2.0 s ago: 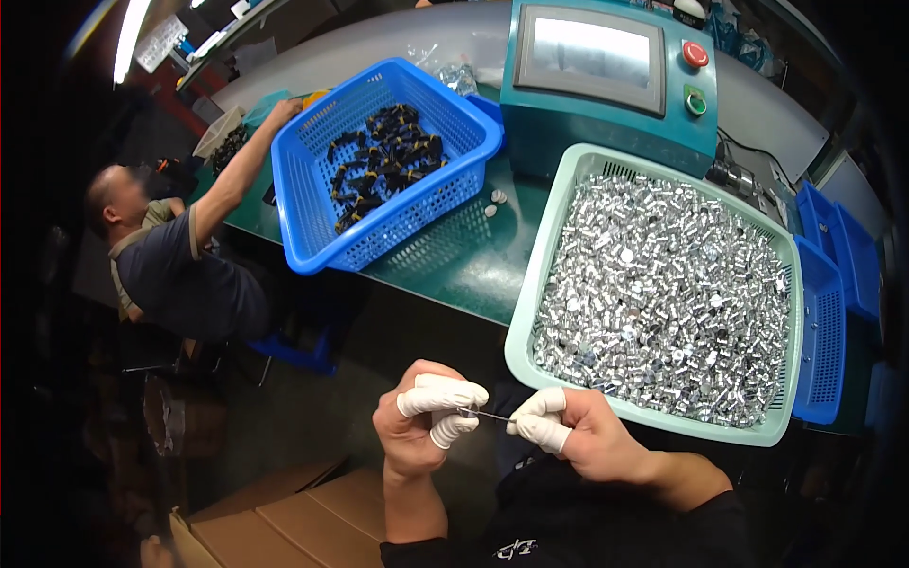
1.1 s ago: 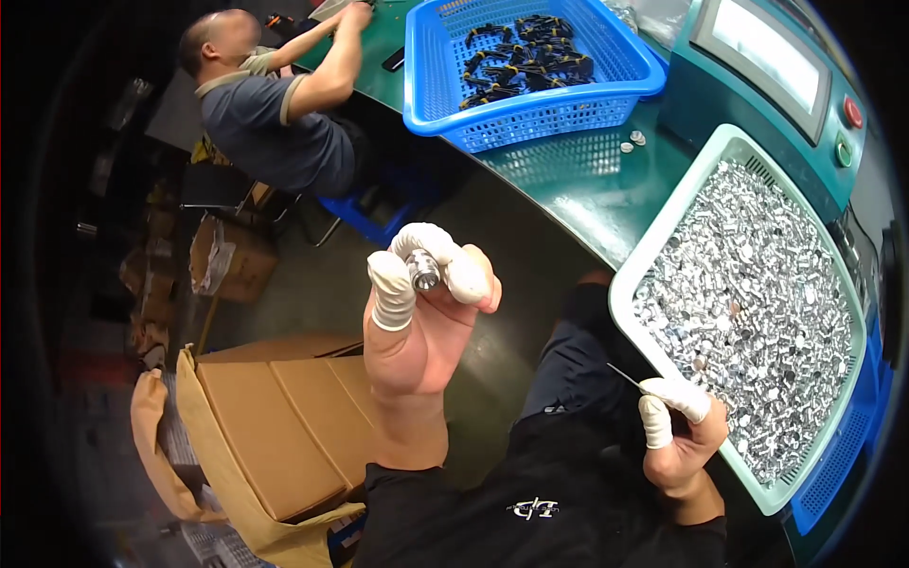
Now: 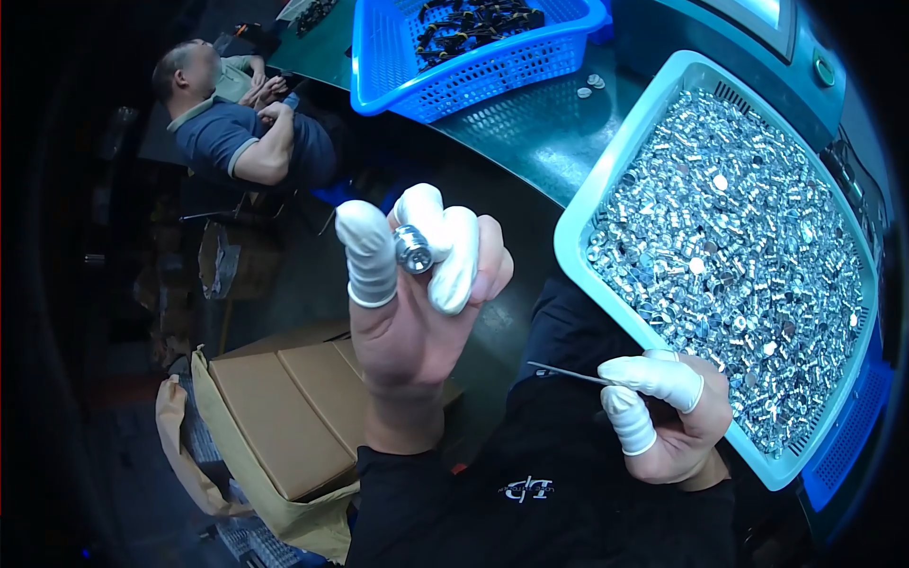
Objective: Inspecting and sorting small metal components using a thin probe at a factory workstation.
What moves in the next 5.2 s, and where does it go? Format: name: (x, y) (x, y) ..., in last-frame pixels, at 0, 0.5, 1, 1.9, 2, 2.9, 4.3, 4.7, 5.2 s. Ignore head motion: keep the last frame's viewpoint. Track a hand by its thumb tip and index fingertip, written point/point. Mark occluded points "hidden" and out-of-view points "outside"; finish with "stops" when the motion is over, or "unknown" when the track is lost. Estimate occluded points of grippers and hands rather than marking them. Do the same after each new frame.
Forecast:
thin metal probe: (574, 375) (570, 383) (606, 403) (578, 398) (579, 395) (539, 355) (527, 328) (545, 311) (558, 330)
small silver cylindrical component: (412, 250) (438, 256) (497, 332) (447, 354) (446, 349) (455, 297) (478, 297) (513, 289) (530, 306)
left hand: (315, 216)/(420, 247) (333, 221)/(460, 264) (458, 377)/(505, 255) (413, 429)/(454, 315) (412, 415)/(452, 308) (431, 289)/(467, 281) (498, 369)/(472, 278) (507, 328)/(512, 267) (523, 332)/(517, 287)
right hand: (597, 389)/(608, 365) (598, 399)/(611, 372) (634, 420)/(650, 402) (607, 416)/(623, 395) (608, 412)/(624, 391) (583, 377)/(587, 346) (570, 356)/(569, 331) (582, 331)/(574, 325) (599, 364)/(581, 336)

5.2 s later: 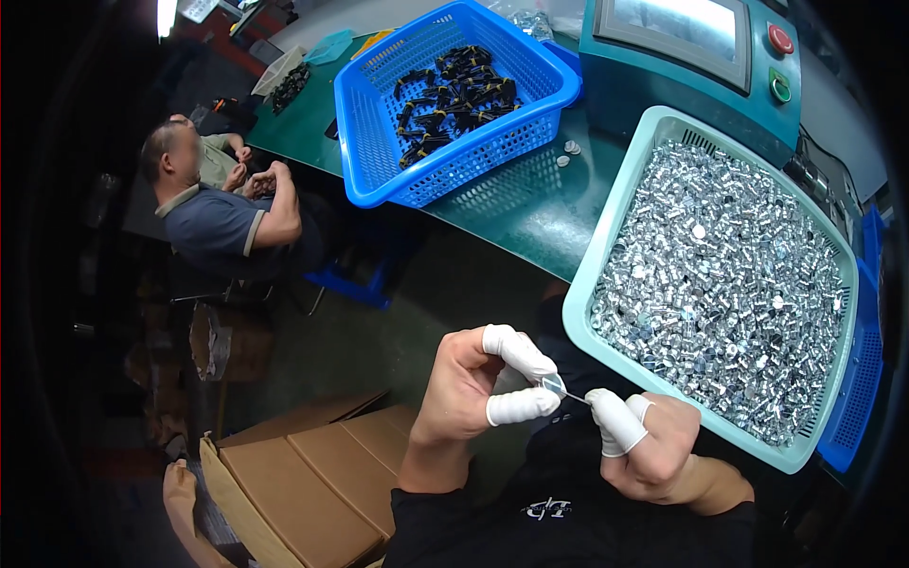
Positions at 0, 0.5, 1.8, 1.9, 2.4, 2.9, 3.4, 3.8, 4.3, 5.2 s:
thin metal probe: (575, 398) (567, 423) hidden hidden (766, 510) (771, 464) (764, 412) (725, 405) (713, 379) (683, 384)
small silver cylindrical component: (552, 386) (543, 423) (730, 309) (815, 348) hidden hidden hidden hidden hidden hidden
small silver cylindrical component: hidden hidden hidden hidden hidden hidden hidden hidden (680, 317) (658, 343)
left hand: (549, 408)/(539, 372) (538, 445)/(540, 411) (731, 309)/(735, 296) (811, 359)/(819, 331) (837, 413)/(851, 398) (746, 269)/(732, 251) (723, 290)/(722, 274) (709, 303)/(727, 285) (679, 333)/(684, 283) (656, 378)/(659, 300)
right hand: (614, 418)/(596, 400) (590, 431)/(583, 418) (677, 515)/(665, 507) (682, 520)/(675, 515) (771, 508)/(775, 496) (771, 474)/(761, 463) (759, 430)/(743, 424) (729, 417)/(724, 407) (732, 407)/(735, 384) (712, 409)/(719, 388)

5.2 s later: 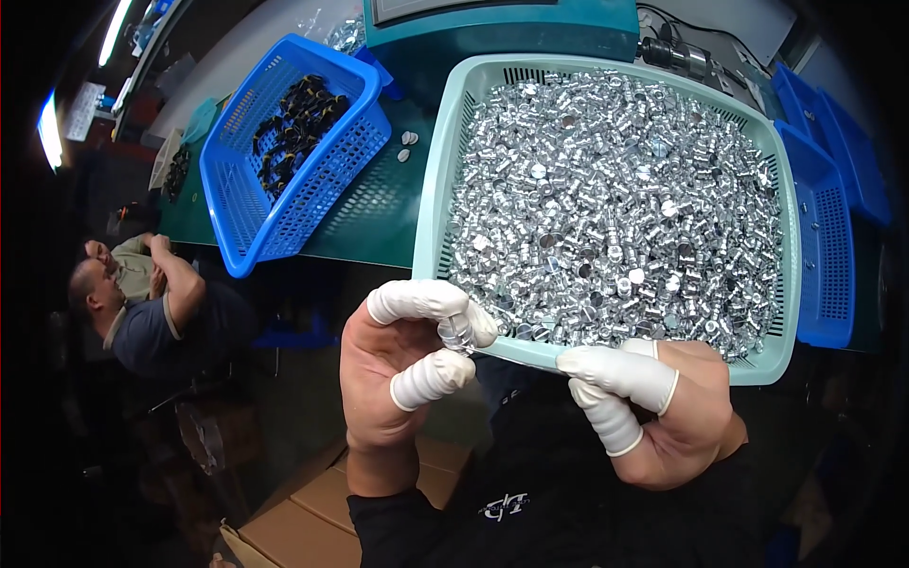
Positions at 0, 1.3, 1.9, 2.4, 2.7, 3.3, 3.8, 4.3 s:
thin metal probe: (523, 364) (389, 388) (368, 391) (349, 392) (359, 399) (391, 400) (416, 394) (395, 401)
small silver cylindrical component: (456, 334) (352, 388) (323, 385) (299, 381) (312, 387) (354, 394) (309, 377) (334, 381)
left hand: (462, 374)/(449, 284) (372, 416)/(345, 378) (314, 361)/(304, 337) (280, 412)/(305, 362) (289, 423)/(311, 361) (368, 432)/(347, 380) (339, 378)/(293, 369) (369, 371)/(316, 367)
right hand: (583, 378)/(574, 356) (431, 394)/(405, 384) (454, 368)/(431, 366) (414, 407)/(396, 388) (419, 416)/(403, 397) (442, 417)/(429, 400) (466, 407)/(456, 394) (455, 411)/(438, 396)

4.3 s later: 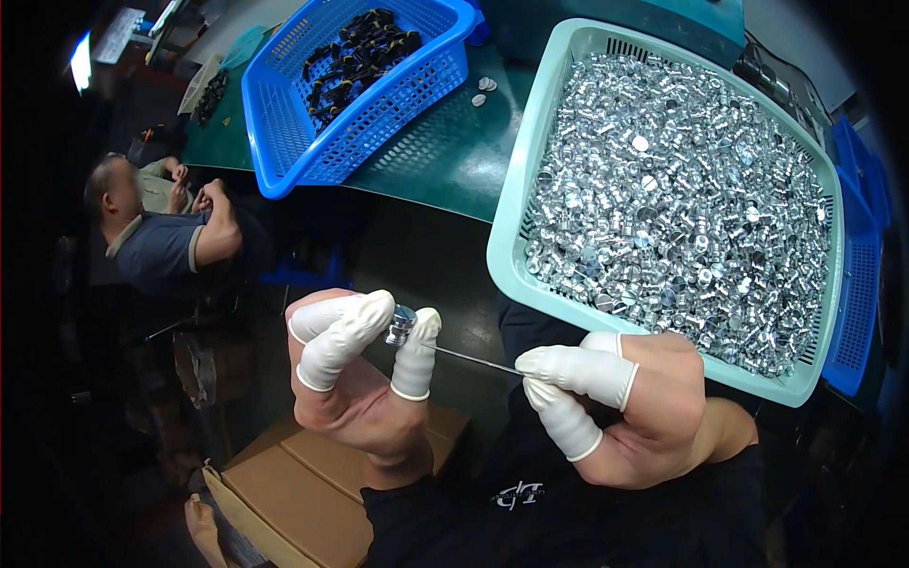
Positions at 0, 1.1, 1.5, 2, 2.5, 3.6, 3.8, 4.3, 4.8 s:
thin metal probe: (477, 359) (457, 342) (514, 308) (527, 312) (535, 316) (571, 350) (560, 361) (539, 365) (547, 370)
small silver cylindrical component: (401, 325) (376, 298) (369, 289) (395, 277) (419, 262) (505, 355) (506, 351) (498, 347) (506, 352)
left hand: (441, 319)/(386, 305) (448, 323)/(432, 316) (396, 286)/(355, 273) (408, 276)/(382, 242) (417, 268)/(403, 224) (517, 363)/(501, 344) (513, 355)/(499, 337) (493, 354)/(489, 328) (511, 362)/(504, 333)
right hand: (544, 379)/(537, 359) (522, 390)/(496, 339) (579, 348)/(578, 332) (573, 346)/(573, 330) (574, 344)/(574, 329) (617, 364)/(610, 351) (612, 374)/(599, 358) (590, 378)/(579, 361) (597, 385)/(587, 364)

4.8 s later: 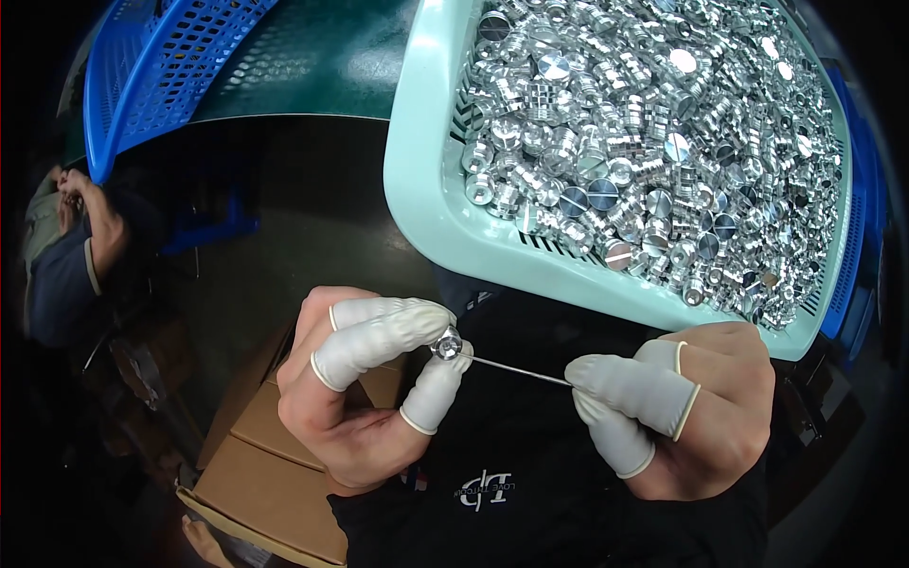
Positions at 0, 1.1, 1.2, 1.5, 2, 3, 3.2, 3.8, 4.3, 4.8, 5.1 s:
thin metal probe: (521, 371) (495, 343) (494, 354) (510, 323) (567, 380) (731, 311) (747, 302) (741, 301) (755, 323) (750, 357) (747, 375)
small silver cylindrical component: (447, 344) hidden hidden hidden (484, 363) (387, 134) (363, 77) (704, 280) (753, 314) (800, 303) (869, 238)
left hand: (456, 348)/(438, 322) (446, 337)/(459, 312) (444, 345)/(459, 323) (452, 331)/(480, 296) (474, 379)/(490, 316) (155, 87)/(175, 54) (273, 85)/outside (705, 354)/(698, 195) (754, 380)/(746, 216) (788, 341)/(806, 225) (863, 260)/(868, 228)
right hand: (601, 385)/(591, 366) (584, 382)/(553, 355) (586, 386)/(552, 360) (603, 376)/(573, 357) (629, 397)/(622, 376) (725, 356)/(742, 327) (746, 328)/(768, 308) (749, 330)/(768, 306) (764, 351)/(778, 330) (771, 330)/(794, 307) (693, 396)/(723, 360)

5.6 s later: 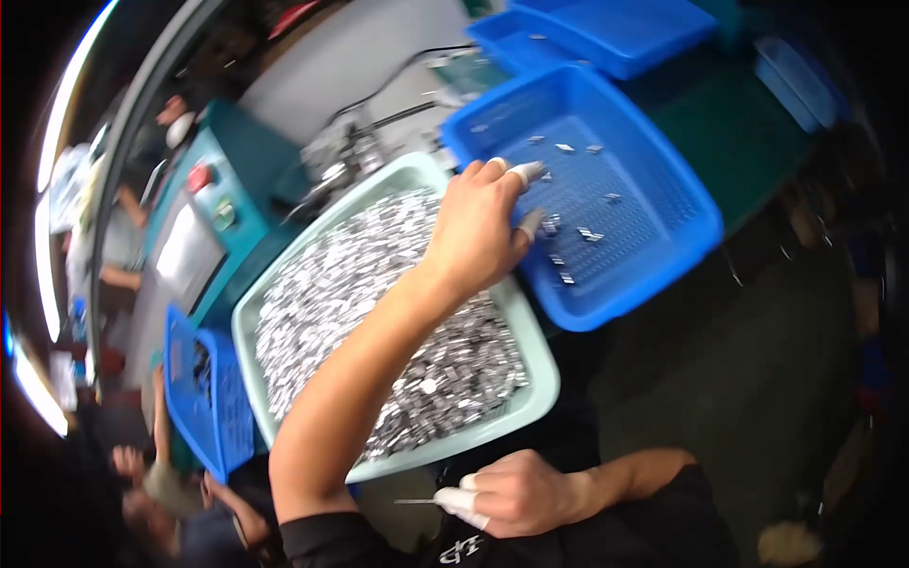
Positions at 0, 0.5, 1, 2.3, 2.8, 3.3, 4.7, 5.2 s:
thin metal probe: (418, 501) (442, 483) (441, 450) (286, 513) (278, 508) (280, 505) (268, 532) (263, 523)
small silver cylindrical component: hidden hidden hidden (261, 511) (261, 505) (265, 506) (255, 534) (250, 524)
left hand: (526, 215)/(528, 177) (340, 374)/(314, 356) (341, 348)/(331, 341) (254, 521)/(264, 497) (252, 511)/(265, 489) (255, 514)/(267, 491) (254, 542)/(257, 525) (246, 532)/(249, 521)
right hand: (462, 509)/(444, 498) (480, 479)/(467, 472) (468, 454)/(460, 446) (303, 515)/(284, 509) (297, 510)/(281, 503) (306, 509)/(285, 501) (283, 531)/(271, 530) (285, 524)/(272, 521)

